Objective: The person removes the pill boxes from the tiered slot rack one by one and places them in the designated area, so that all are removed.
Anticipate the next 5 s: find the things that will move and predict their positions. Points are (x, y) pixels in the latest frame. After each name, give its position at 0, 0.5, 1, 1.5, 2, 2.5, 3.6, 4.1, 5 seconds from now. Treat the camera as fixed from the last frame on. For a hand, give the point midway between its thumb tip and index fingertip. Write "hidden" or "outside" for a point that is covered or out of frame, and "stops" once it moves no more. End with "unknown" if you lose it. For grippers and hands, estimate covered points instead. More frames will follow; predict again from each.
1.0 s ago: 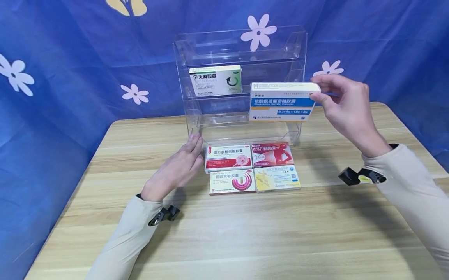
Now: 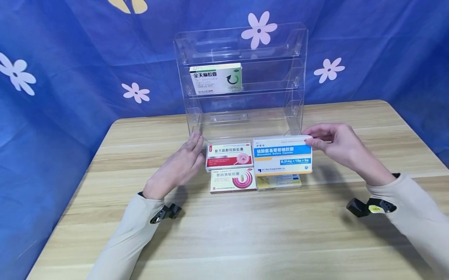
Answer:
blue, white and orange pill box: (283, 156) (285, 180) (289, 199) (288, 206) stops
right hand: (294, 138) (294, 161) (293, 178) (292, 186) (296, 188) (297, 188) (290, 147) (266, 115) (242, 80)

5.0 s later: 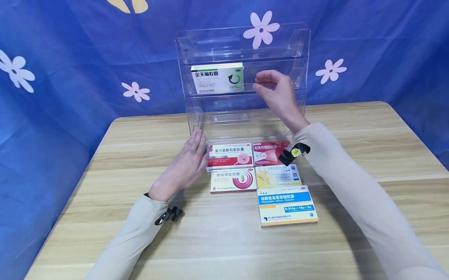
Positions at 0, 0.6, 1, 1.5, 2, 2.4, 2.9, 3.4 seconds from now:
right hand: (243, 80) (234, 71) (230, 68) (228, 68) (226, 70) (228, 70) (233, 66) unknown

